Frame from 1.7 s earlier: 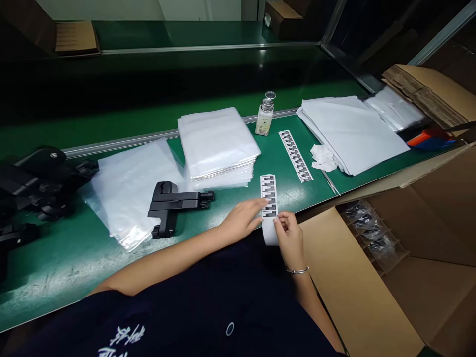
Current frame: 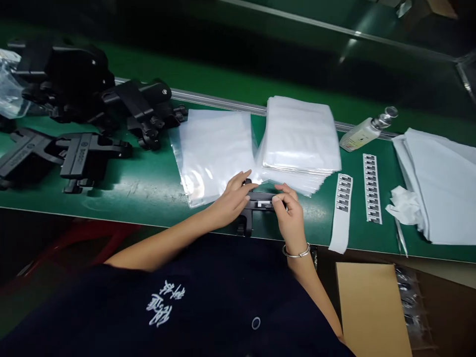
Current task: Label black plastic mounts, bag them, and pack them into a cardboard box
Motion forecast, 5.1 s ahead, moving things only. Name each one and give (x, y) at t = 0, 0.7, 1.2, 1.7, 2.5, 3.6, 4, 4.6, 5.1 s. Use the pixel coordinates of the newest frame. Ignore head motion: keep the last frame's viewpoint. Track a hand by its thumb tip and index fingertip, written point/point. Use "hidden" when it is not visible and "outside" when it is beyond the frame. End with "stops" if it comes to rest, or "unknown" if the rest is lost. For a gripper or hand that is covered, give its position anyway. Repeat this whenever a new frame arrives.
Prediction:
black plastic mount: (257, 202) (260, 204) (260, 204) (260, 204) (263, 204) (255, 203) (271, 196) (290, 200) (297, 206)
small printed label: (264, 204) (252, 205) (252, 205) (252, 206) (255, 206) (259, 211) (281, 218) (320, 234) (343, 257)
clear plastic bag: (216, 154) (216, 154) (216, 154) (216, 154) (216, 154) (216, 154) (217, 153) (224, 176) (224, 171)
left hand: (247, 196)/(257, 186) (247, 199)/(259, 189) (247, 199)/(259, 189) (247, 198)/(258, 188) (245, 213)/(254, 209) (221, 191)/(226, 179) (231, 201)/(236, 181) (256, 217)/(265, 199) (246, 196)/(247, 193)
right hand: (276, 198)/(272, 205) (268, 200)/(268, 210) (267, 200)/(267, 210) (267, 201)/(268, 210) (288, 199)/(282, 192) (266, 218)/(261, 201) (284, 221)/(292, 208) (306, 229)/(335, 223) (317, 241)/(361, 238)

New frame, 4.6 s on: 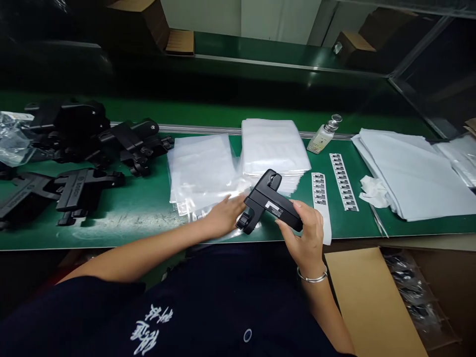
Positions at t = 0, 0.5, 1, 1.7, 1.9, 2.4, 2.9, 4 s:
black plastic mount: (269, 200) (278, 207) (279, 200) (279, 200) (280, 201) (287, 226) (294, 251) hidden
small printed label: (274, 209) (283, 216) (285, 208) hidden hidden hidden hidden hidden
clear plastic bag: (208, 188) (208, 185) (206, 185) (207, 184) (211, 188) (223, 207) (230, 215) (258, 234)
clear plastic bag: (222, 214) (221, 221) (217, 226) (222, 223) stops
left hand: (243, 223)/(249, 205) (231, 205)/(233, 202) (214, 224)/(227, 219) (207, 202)/(205, 205) (209, 195)/(210, 199) (242, 209)/(243, 214) (248, 212)/(251, 209) (244, 229)/(266, 203)
right hand: (281, 219)/(293, 204) (289, 226)/(311, 210) (293, 221)/(289, 209) (290, 210)/(288, 197) (290, 209)/(287, 197) unknown

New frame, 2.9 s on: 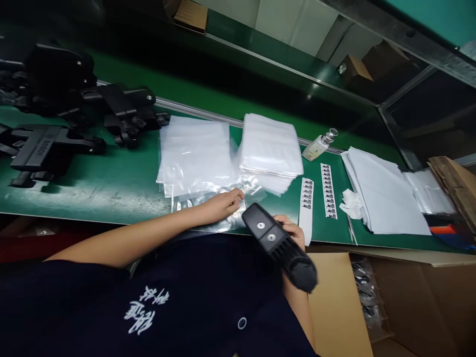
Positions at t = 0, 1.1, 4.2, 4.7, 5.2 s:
clear plastic bag: (219, 204) (250, 224) hidden hidden hidden
black plastic mount: (43, 151) (43, 151) (43, 151) (51, 139) (169, 163)
left hand: (239, 203)/(242, 202) (238, 217)/(263, 195) (223, 184)/(229, 171) (66, 145)/(43, 142) (172, 173)/(180, 164)

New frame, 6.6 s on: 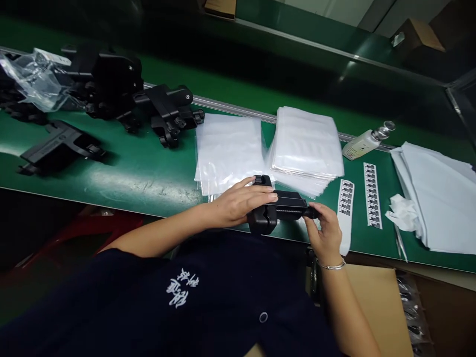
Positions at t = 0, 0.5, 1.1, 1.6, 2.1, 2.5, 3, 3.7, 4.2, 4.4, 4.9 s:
black plastic mount: (277, 206) (275, 221) (280, 207) (278, 206) (277, 208) (280, 207) (284, 204) (287, 202) (282, 201) (286, 204) (279, 202)
left hand: (258, 212)/(277, 199) (262, 207)/(266, 189) (263, 187)/(261, 180) (259, 179)/(265, 180) unknown
right hand: (306, 218)/(314, 206) (309, 245)/(299, 233) (306, 217)/(300, 212) (307, 215)/(304, 207) (305, 223)/(304, 211) (316, 212)/(312, 207) (322, 205)/(313, 191) (318, 201)/(307, 197) (311, 207)/(308, 200) (316, 206)/(309, 204) (307, 207)/(304, 204)

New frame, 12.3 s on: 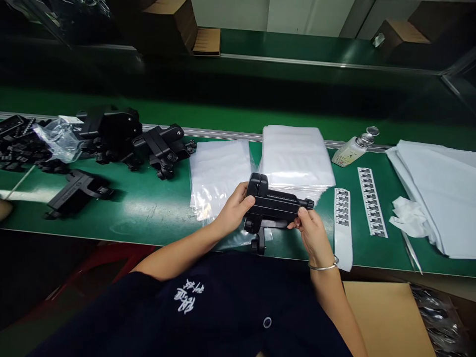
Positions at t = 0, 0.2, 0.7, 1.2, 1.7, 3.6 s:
black plastic mount: (271, 205) (269, 204) (268, 202) (269, 203) (267, 203) (253, 199)
left hand: (254, 193)/(258, 186) (250, 188)/(256, 187) (250, 188)/(255, 185) (250, 188)/(255, 185) (248, 188)/(254, 184) (239, 192)/(242, 180)

